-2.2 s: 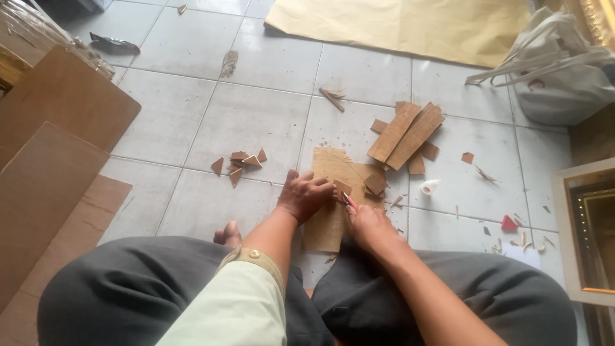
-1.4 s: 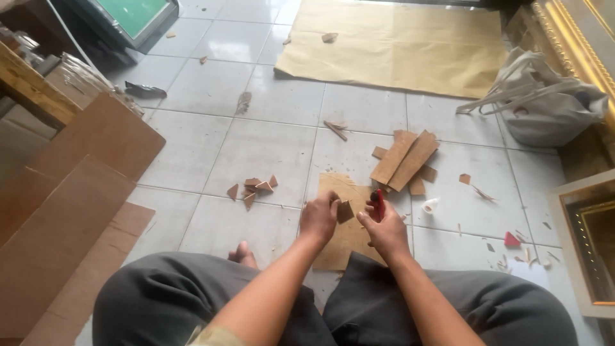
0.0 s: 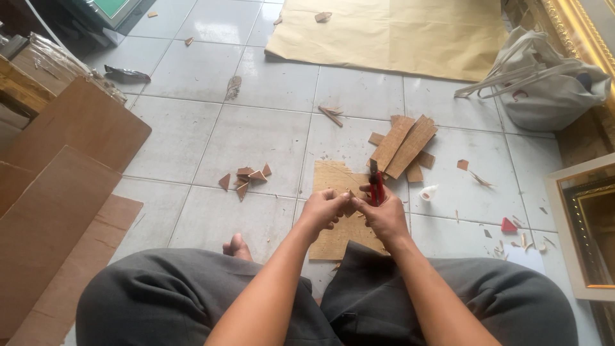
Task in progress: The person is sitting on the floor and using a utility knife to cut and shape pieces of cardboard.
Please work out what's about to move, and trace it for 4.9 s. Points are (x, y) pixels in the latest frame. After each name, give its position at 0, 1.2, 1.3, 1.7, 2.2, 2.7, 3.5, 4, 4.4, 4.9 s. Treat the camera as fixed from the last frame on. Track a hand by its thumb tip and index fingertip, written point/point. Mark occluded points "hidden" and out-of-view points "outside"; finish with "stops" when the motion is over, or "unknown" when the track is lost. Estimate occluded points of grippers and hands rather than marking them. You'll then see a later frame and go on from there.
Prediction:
red utility knife: (376, 185) (372, 194) (375, 193) (349, 206) (348, 209) (355, 204) (369, 191) (362, 190) (353, 220) (348, 218)
small brown cardboard triangle: (349, 205) (338, 186) (337, 188) (335, 200) (335, 202) (334, 198) (340, 198) (340, 208) (328, 210) (329, 210)
left hand: (350, 194)/(342, 207) (335, 188)/(335, 189) (336, 197)/(336, 192) (329, 203)/(334, 204) (329, 204)/(333, 205) (329, 205)/(332, 201) (340, 198)/(339, 186) (336, 203)/(337, 204) (321, 205)/(328, 213) (324, 204)/(330, 212)
right hand: (350, 199)/(362, 189) (358, 206)/(364, 199) (366, 195)/(367, 197) (345, 209)/(355, 224) (344, 214)/(357, 229) (352, 206)/(358, 223) (350, 202)/(354, 203) (348, 203)/(349, 208) (344, 217)/(358, 239) (342, 218)/(355, 240)

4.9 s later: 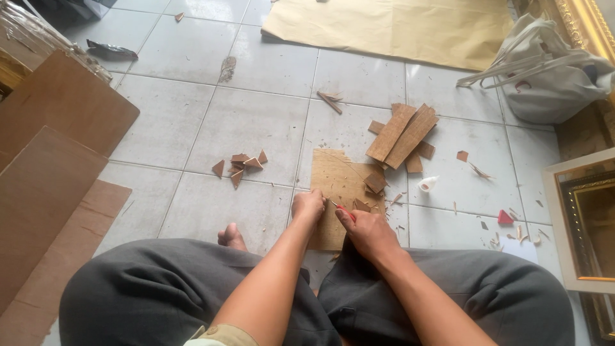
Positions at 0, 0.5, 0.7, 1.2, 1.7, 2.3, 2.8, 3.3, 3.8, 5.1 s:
red utility knife: (345, 211) (340, 211) (338, 210) (342, 212) (365, 194) (346, 206) (351, 211) (346, 207) (344, 203) (372, 194)
small brown cardboard triangle: (325, 202) (325, 203) (325, 204) (328, 202) (341, 204) (330, 198) (333, 198) (332, 198) (332, 199) (260, 175)
left hand: (319, 196)/(325, 204) (322, 197)/(323, 206) (321, 195)/(322, 205) (320, 194)/(319, 203) (337, 196)/(337, 207) (324, 196)/(329, 204) (327, 196)/(333, 208) (327, 197)/(333, 208) (327, 197)/(333, 207) (267, 171)/(268, 172)
right hand: (339, 211)/(351, 234) (334, 211)/(346, 232) (333, 209)/(346, 230) (340, 214)/(353, 232) (345, 204)/(355, 215) (344, 207)/(350, 227) (345, 213)/(354, 225) (341, 206)/(352, 220) (341, 204)/(352, 215) (360, 212)/(370, 200)

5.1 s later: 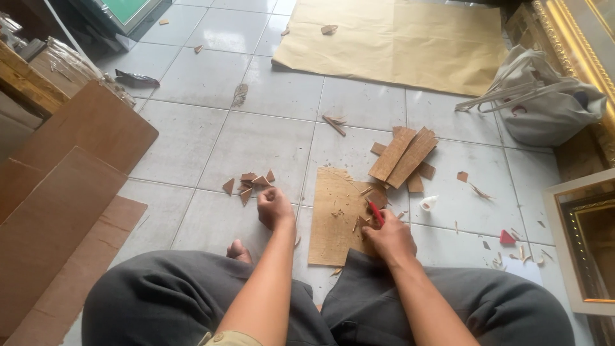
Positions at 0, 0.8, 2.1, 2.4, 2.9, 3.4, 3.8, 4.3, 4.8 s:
red utility knife: (376, 212) (377, 208) (360, 227) (361, 226) (356, 225) (356, 226) (357, 226) (360, 226) (363, 214)
small brown cardboard triangle: (363, 223) (354, 221) (337, 218) stops
left hand: (274, 190)/(275, 191) (356, 218)/(353, 224) (333, 213)/(339, 220) (334, 213)/(339, 220) (334, 216)/(338, 221) (333, 214)/(341, 221) (337, 214)/(343, 220) (337, 215)/(339, 222) (337, 214)/(341, 226)
right hand: (364, 230)/(374, 218) (364, 219)/(367, 215) (352, 227)/(363, 243) (352, 225)/(363, 242) (350, 224)/(361, 243) (349, 226)/(358, 243) (349, 226)/(360, 244) (352, 226)/(362, 244) (358, 217)/(363, 235)

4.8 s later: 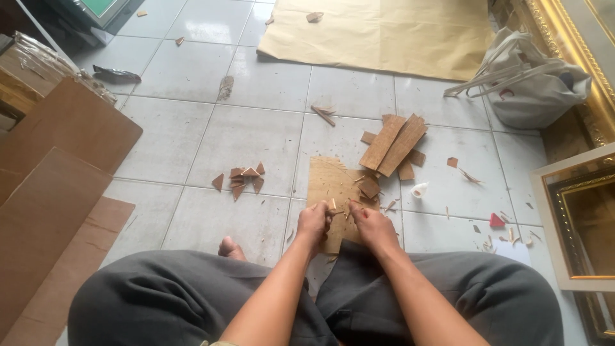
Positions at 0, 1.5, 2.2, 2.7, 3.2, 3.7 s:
red utility knife: (354, 204) (344, 216) stops
right hand: (349, 207)/(355, 224) (338, 218)/(349, 236) (340, 218)/(350, 233) (339, 217)/(352, 239) stops

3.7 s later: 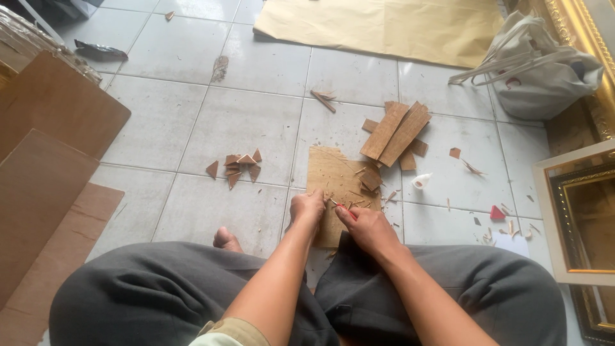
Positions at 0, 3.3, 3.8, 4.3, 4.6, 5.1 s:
red utility knife: (347, 210) (324, 192) (384, 178) (435, 199) (443, 195) (474, 190)
tan cutting board: (339, 196) (339, 196) (339, 196) (339, 196) (339, 196) (409, 187)
stack of small brown squares: (371, 179) hidden hidden (433, 208) (442, 204) (443, 202)
right hand: (337, 210)/(349, 231) (354, 174)/(322, 164) (366, 184)/(369, 191) (437, 214)/(442, 195) (437, 211)/(455, 202) (464, 203)/(457, 213)

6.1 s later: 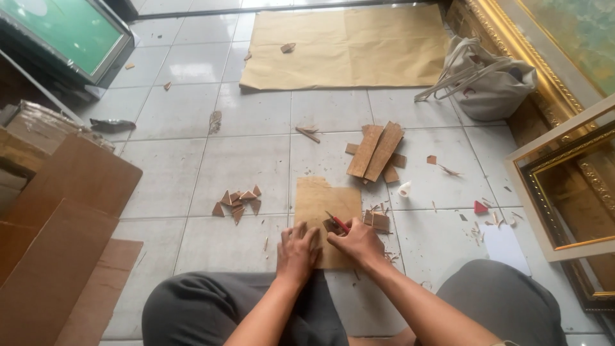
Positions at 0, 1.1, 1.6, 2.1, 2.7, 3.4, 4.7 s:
red utility knife: (339, 223) (370, 204) (339, 224) (349, 219) (325, 232) (335, 246) (340, 223)
left hand: (316, 252)/(314, 232) (302, 221)/(298, 217) (311, 242)/(312, 228) (315, 240)/(316, 241) (314, 237)/(312, 239) (317, 238)/(311, 240) (318, 235)/(319, 234)
right hand: (326, 236)/(342, 233) (362, 205)/(358, 216) (325, 233)/(346, 232) (347, 224)/(348, 234) (323, 236)/(336, 245) (331, 249)/(344, 263) (339, 230)/(340, 248)

